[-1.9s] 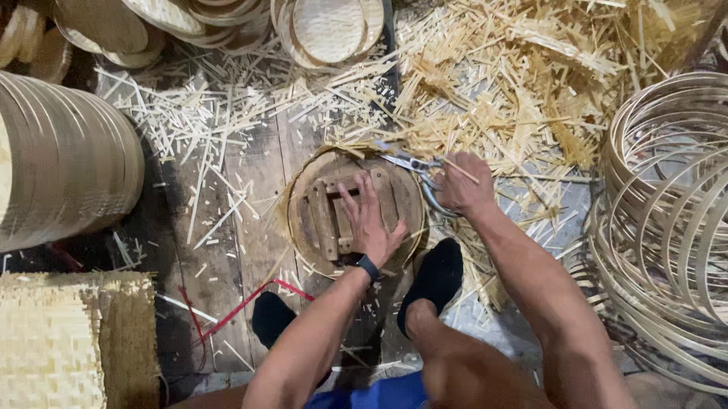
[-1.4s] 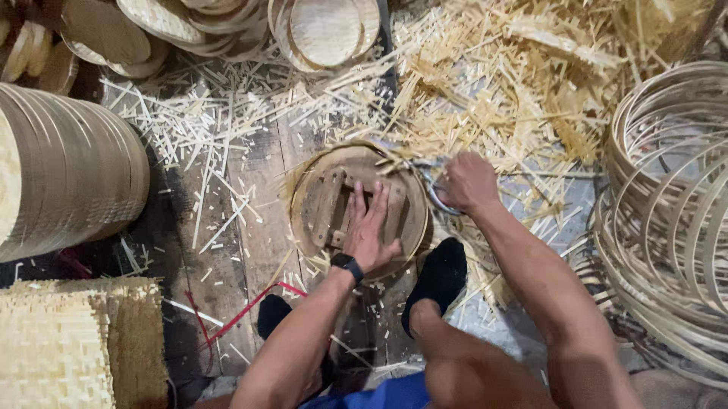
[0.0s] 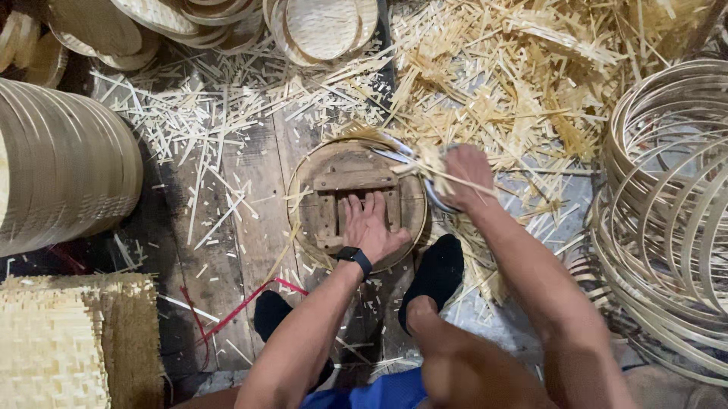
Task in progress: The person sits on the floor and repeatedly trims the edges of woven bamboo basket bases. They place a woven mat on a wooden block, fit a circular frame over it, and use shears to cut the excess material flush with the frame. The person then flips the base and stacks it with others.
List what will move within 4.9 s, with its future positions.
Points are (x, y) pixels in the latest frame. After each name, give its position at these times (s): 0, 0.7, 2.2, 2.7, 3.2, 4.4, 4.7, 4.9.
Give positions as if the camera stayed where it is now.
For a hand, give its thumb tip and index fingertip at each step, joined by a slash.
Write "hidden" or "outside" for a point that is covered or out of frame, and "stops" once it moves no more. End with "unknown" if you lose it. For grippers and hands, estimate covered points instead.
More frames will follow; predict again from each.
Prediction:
metal shears: (421, 170) (439, 177) (491, 162) stops
round wooden block: (357, 206) (357, 208) (369, 215) (363, 209) (358, 213) (347, 194) (307, 177) (307, 210)
round woven bamboo tray: (357, 206) (357, 208) (365, 216) (361, 210) (357, 214) (351, 191) (301, 168) (311, 174)
left hand: (405, 232)/(374, 190) (386, 262)/(384, 207) (414, 162)/(401, 155) (321, 160)/(314, 157) (295, 190)/(291, 196) (332, 245)/(331, 244) (305, 230)/(278, 224) (327, 244)/(298, 218)
right hand: (437, 172)/(453, 169) (451, 179)/(465, 178) (425, 215)/(430, 218) (424, 225)/(429, 223) (420, 223)/(424, 220) (415, 217)/(432, 195) (351, 206)/(358, 179) (368, 182)/(346, 172)

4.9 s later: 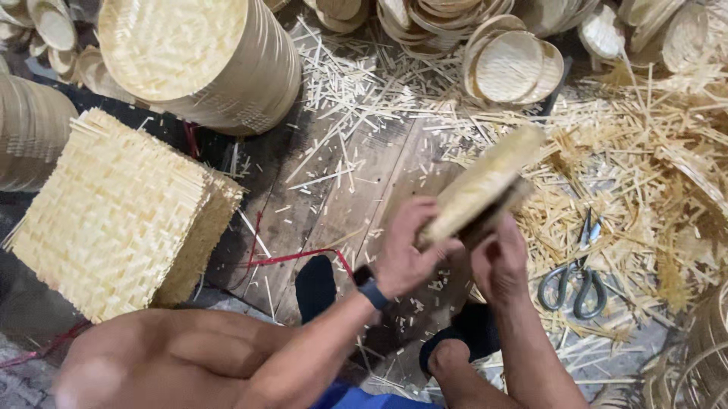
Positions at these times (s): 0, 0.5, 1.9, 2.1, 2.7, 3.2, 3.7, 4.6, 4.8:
round wooden block: (491, 207) (501, 274) (461, 211) (461, 211) (461, 211) (461, 211) (461, 211) (461, 211) hidden
round woven bamboo tray: (478, 185) (439, 138) (420, 107) (161, 25) (162, 33) stops
square woven bamboo mat: (108, 214) (108, 214) (108, 214) (108, 214) (108, 214) (108, 214) (101, 211) (258, 77) (471, 186)
left hand: (460, 244)/(441, 212) (372, 129)/(364, 120) (332, 176)/(346, 160) (205, 97)/(215, 79) (201, 116)/(204, 93) (199, 137)/(163, 103) (140, 236)/(140, 224) (243, 206)/(249, 160) (422, 291)/(436, 274)
right hand: (508, 218)/(485, 201) (539, 283)/(511, 262) (511, 289)/(494, 288) (509, 285)/(493, 284) (508, 282)/(493, 282) (509, 278)/(494, 278) (503, 276)/(489, 276) (506, 276)/(491, 272) (544, 275)/(531, 265)

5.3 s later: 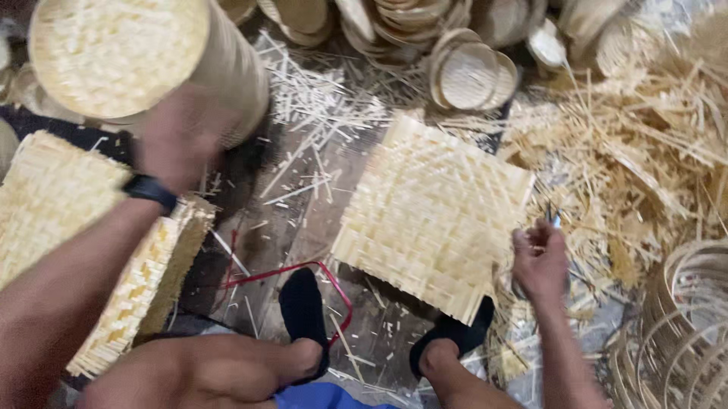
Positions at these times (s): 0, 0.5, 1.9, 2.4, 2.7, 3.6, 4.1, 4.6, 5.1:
round woven bamboo tray: (119, 48) (143, 56) (137, 56) (202, 55) stops
square woven bamboo mat: (435, 216) (435, 216) (435, 216) (435, 216) (464, 231) (482, 246) (450, 231) (460, 224) (465, 224)
left hand: (218, 125)/(196, 106) (63, 83)/(90, 90) (38, 93)/(54, 87) (291, 238)/(271, 189) (392, 216)/(367, 180) (462, 289)/(466, 281) (386, 219)/(377, 210) (451, 275)/(455, 219) (454, 282)/(454, 225)
right hand: (510, 234)/(533, 223) (246, 35)/(266, 7) outside (566, 261)/(581, 253) (479, 271)/(498, 241) (450, 276)/(458, 246) (450, 266)/(460, 236) (470, 262)/(479, 233) outside

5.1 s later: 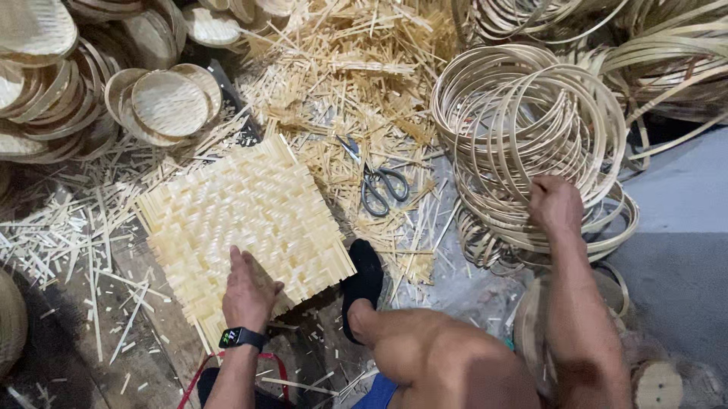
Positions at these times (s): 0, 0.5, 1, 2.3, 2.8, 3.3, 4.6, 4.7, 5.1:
bamboo hoop: (565, 139) (575, 94) (208, 268) (153, 249) (168, 253) (227, 263) (234, 239) (233, 241) (239, 238)
left hand: (280, 282)/(230, 247) (224, 229)/(205, 212) (89, 253)/(135, 244) (10, 308)/(60, 306) (45, 313)/(81, 324) (97, 296)/(126, 316) (172, 287)/(162, 285) (170, 289)/(161, 287) (178, 287)/(167, 287)
right hand: (534, 182)/(540, 173) (528, 177)/(505, 171) (271, 237)/(246, 168) (276, 131)/(276, 160) (292, 144)/(286, 181) (298, 140)/(310, 175) (298, 208)/(300, 200) stops

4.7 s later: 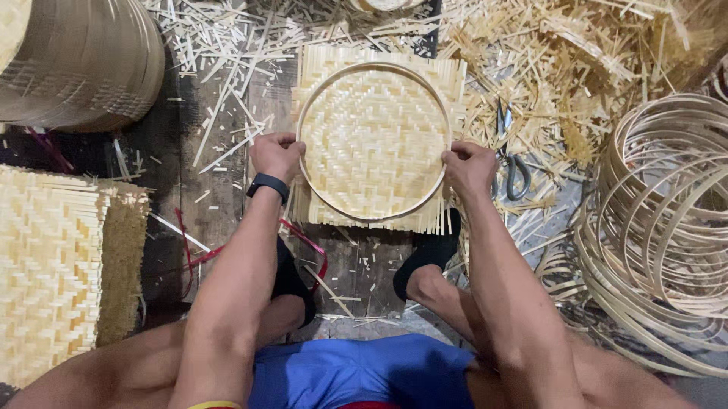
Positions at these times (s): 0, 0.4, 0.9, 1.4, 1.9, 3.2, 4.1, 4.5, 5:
square woven bamboo mat: (377, 140) (377, 140) (377, 140) (377, 140) (394, 118) (391, 134) (378, 141) (378, 141) (371, 133)
bamboo hoop: (374, 141) (379, 142) (376, 140) (376, 142) (397, 123) (392, 131) (378, 142) (378, 142) (371, 134)
left hand: (301, 145)/(294, 138) (307, 148)/(297, 142) (307, 149)/(300, 142) (305, 148)/(298, 145) (394, 63)/(392, 45) (395, 61)/(370, 82) (281, 123)/(279, 134) (268, 123)/(268, 140) (268, 105)/(287, 118)
right hand: (447, 153)/(452, 146) (449, 154)/(455, 150) (448, 154)/(451, 154) (447, 157)/(449, 153) (346, 203)/(348, 164) (443, 84)/(434, 108) (514, 85)/(518, 96) (495, 150)/(501, 165) (460, 127)/(438, 137)

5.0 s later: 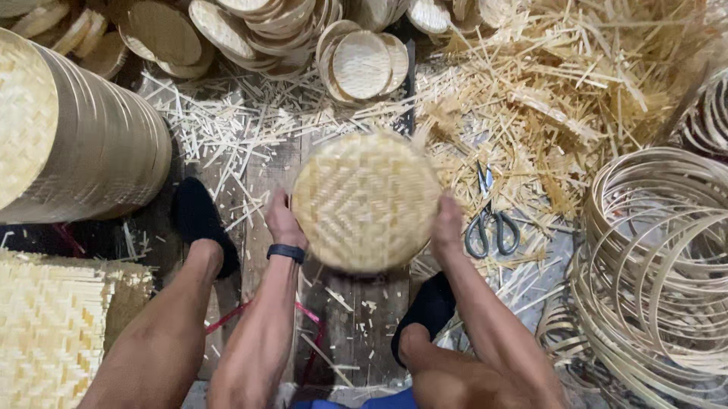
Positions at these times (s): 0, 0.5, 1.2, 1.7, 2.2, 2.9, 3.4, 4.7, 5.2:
metal shears: (489, 214) (489, 214) (489, 214) (492, 210) (481, 242) (449, 221) (447, 214) (430, 198) (433, 199)
square woven bamboo mat: (366, 202) (372, 222) (377, 223) (374, 224) (365, 223) stops
bamboo hoop: (366, 203) (372, 222) (377, 223) (374, 224) (365, 223) stops
left hand: (271, 184)/(290, 193) (297, 199)/(306, 200) (359, 239)/(329, 199) (360, 221)/(355, 178) (403, 244)/(401, 198) (404, 245)/(402, 197) (392, 258)/(409, 213) (402, 259)/(384, 215) (388, 274)/(388, 225)
right hand: (452, 190)/(432, 198) (446, 211)/(437, 208) (395, 219)/(400, 184) (485, 233)/(505, 221) (472, 268)/(485, 261) (458, 230)/(469, 228) (453, 220)/(467, 213) (443, 214)/(459, 212) (446, 209)/(460, 201)

